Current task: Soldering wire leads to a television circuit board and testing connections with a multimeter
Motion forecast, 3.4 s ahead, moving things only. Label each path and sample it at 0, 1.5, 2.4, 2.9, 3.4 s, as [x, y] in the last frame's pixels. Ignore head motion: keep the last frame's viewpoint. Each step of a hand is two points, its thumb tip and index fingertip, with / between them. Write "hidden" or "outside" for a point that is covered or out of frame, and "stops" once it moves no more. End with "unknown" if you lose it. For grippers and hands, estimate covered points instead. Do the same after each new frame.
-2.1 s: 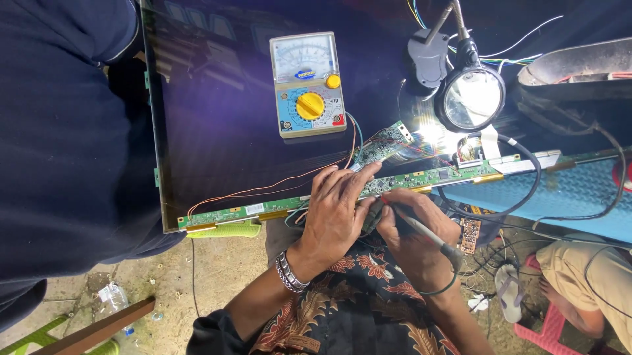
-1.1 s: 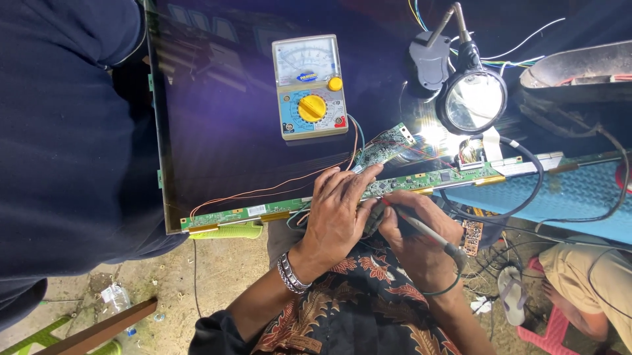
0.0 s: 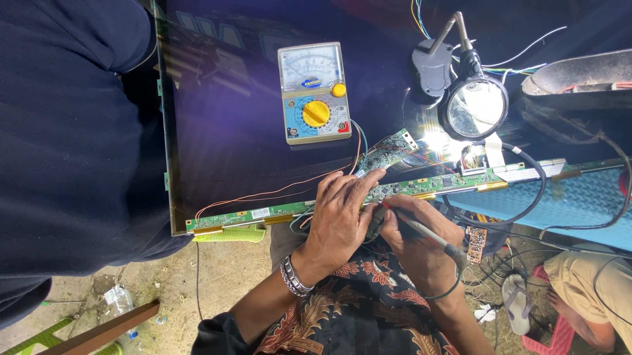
grey multimeter probe with red tip: [426, 234] [474, 260] [452, 262] [446, 263] [446, 263]
left hand: [372, 202]/[382, 170] [381, 204]/[383, 168] [405, 212]/[403, 178] [357, 201]/[351, 172] [341, 239]/[339, 239]
right hand: [388, 210]/[388, 201] [437, 223]/[439, 219] [437, 272]/[420, 249] [561, 285]/[575, 275] outside

